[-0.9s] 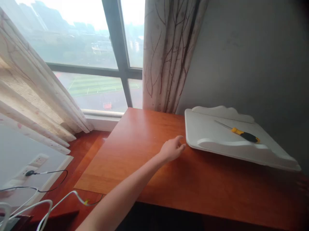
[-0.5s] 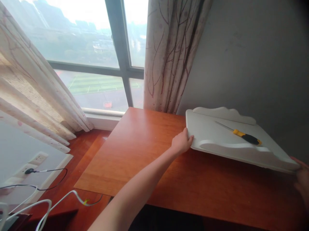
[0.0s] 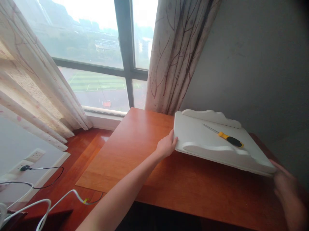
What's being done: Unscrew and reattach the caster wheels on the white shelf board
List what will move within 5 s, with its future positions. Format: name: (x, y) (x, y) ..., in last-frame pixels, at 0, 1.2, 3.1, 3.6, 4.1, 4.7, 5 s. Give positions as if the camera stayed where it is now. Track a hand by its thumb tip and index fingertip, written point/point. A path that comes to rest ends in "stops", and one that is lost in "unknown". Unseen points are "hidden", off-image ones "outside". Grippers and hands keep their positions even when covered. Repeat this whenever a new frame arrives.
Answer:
white shelf board with casters: (217, 140) (188, 150) (192, 132) (185, 137) (180, 139) (176, 134) (178, 135)
yellow and black screwdriver: (225, 137) (225, 137) (265, 147) (259, 147) (246, 150) (232, 148) (261, 154)
dark metal screw: hidden hidden hidden (232, 163) (219, 164) (209, 161) (211, 160)
left hand: (177, 138)/(175, 133) (137, 149)/(138, 138) (141, 122)/(139, 121) (135, 128)/(137, 119) (135, 129)/(137, 122) (132, 122)/(134, 113) (122, 143)/(126, 138)

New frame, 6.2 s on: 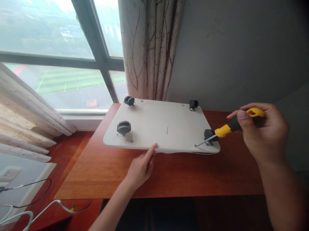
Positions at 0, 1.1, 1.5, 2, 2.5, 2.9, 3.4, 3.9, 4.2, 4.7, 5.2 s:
yellow and black screwdriver: (228, 129) (218, 129) (219, 128) (220, 131) (218, 131) (217, 130) (219, 130) (225, 131) stops
left hand: (150, 160)/(155, 145) (150, 161)/(155, 145) (150, 161)/(155, 145) (150, 161)/(155, 145) (150, 161)/(155, 145) (150, 161)/(155, 145) (159, 164)/(160, 145) (195, 162)/(191, 143) (198, 163)/(194, 143) (197, 161)/(196, 144) (197, 160)/(196, 144)
right hand: (237, 113)/(242, 110) (225, 122)/(229, 104) (239, 111)/(233, 111) (259, 112)/(238, 112) (251, 113)/(238, 109) (258, 111)/(235, 105) (225, 121)/(228, 102) (233, 126)/(224, 116) (229, 122)/(225, 116) (228, 123)/(225, 115) (231, 128)/(226, 114)

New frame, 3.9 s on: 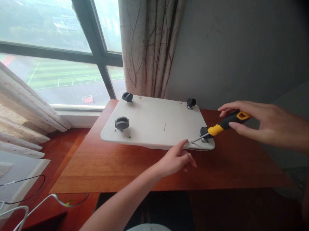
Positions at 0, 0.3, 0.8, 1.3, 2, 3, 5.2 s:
yellow and black screwdriver: (220, 128) (221, 129) (218, 127) (220, 128) (221, 128) (220, 128) (236, 129)
dark metal screw: (192, 142) (192, 142) (192, 142) (192, 142) (192, 142) (192, 143) (173, 167)
left hand: (191, 158)/(188, 140) (193, 159)/(191, 140) (193, 157)/(192, 141) (192, 155)/(192, 141) (192, 153)/(193, 142) (192, 153)/(193, 142) (172, 158)/(169, 160)
right hand: (228, 123)/(220, 113) (224, 120)/(221, 114) (223, 120)/(220, 113) (226, 125)/(222, 112) (229, 121)/(224, 112) (229, 120)/(227, 108) (249, 119)/(248, 110)

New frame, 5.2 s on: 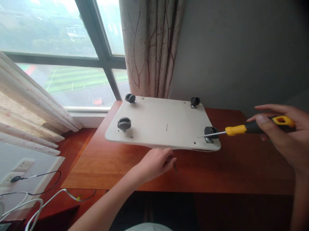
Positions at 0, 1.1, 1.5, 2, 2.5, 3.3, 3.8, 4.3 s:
yellow and black screwdriver: (242, 129) (203, 125) (157, 122) (142, 122) (129, 120) (125, 108) (121, 114) (117, 114)
dark metal screw: (175, 167) (166, 166) stops
left hand: (174, 159)/(170, 161) (130, 147)/(130, 150) (107, 138)/(113, 145) (110, 138)/(114, 148) (109, 138)/(115, 148) (129, 121)/(114, 97) (121, 104)/(122, 93) (120, 100)/(106, 97)
right hand: (256, 118)/(256, 108) (211, 113)/(211, 106) (163, 110)/(162, 103) (144, 111)/(143, 104) (126, 114)/(113, 103) (115, 109)/(110, 87) (181, 132)/(176, 125) unknown

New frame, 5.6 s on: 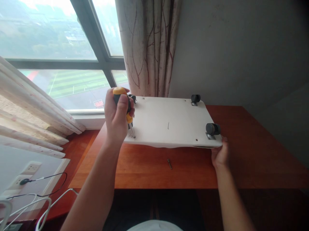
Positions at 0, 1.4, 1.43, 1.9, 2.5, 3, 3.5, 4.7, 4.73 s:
yellow and black screwdriver: (127, 113) (132, 107) (131, 105) (121, 113) (125, 113) (125, 114) (123, 115) (119, 118) (118, 118)
left hand: (124, 94)/(129, 95) (141, 103)/(135, 98) (137, 101)/(136, 98) (117, 96)/(116, 89) (121, 99)/(120, 95) (118, 97)/(120, 95) (117, 95)/(116, 95) (127, 102)/(114, 97) (124, 101)/(114, 96)

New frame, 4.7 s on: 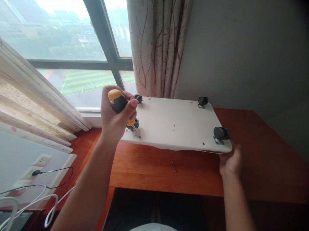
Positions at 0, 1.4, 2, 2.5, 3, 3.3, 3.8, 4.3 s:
yellow and black screwdriver: (127, 117) (118, 117) (104, 123) (114, 139) (116, 142) (114, 144) (115, 148) (116, 147)
dark metal screw: (140, 137) (139, 136) hidden hidden (140, 135) (160, 149) (178, 166) (178, 170)
left hand: (134, 101)/(124, 95) (117, 99)/(122, 97) (76, 90)/(95, 90) (107, 116)/(113, 110) (102, 121)/(111, 119) (104, 125)/(112, 123) (108, 129)/(112, 127) (109, 127)/(113, 125)
right hand: (241, 146)/(228, 141) (138, 137)/(140, 139) (141, 137)/(137, 142) (140, 137)/(132, 138) (141, 133)/(133, 136) (164, 146)/(161, 148) (181, 162)/(180, 164) (182, 165)/(179, 166)

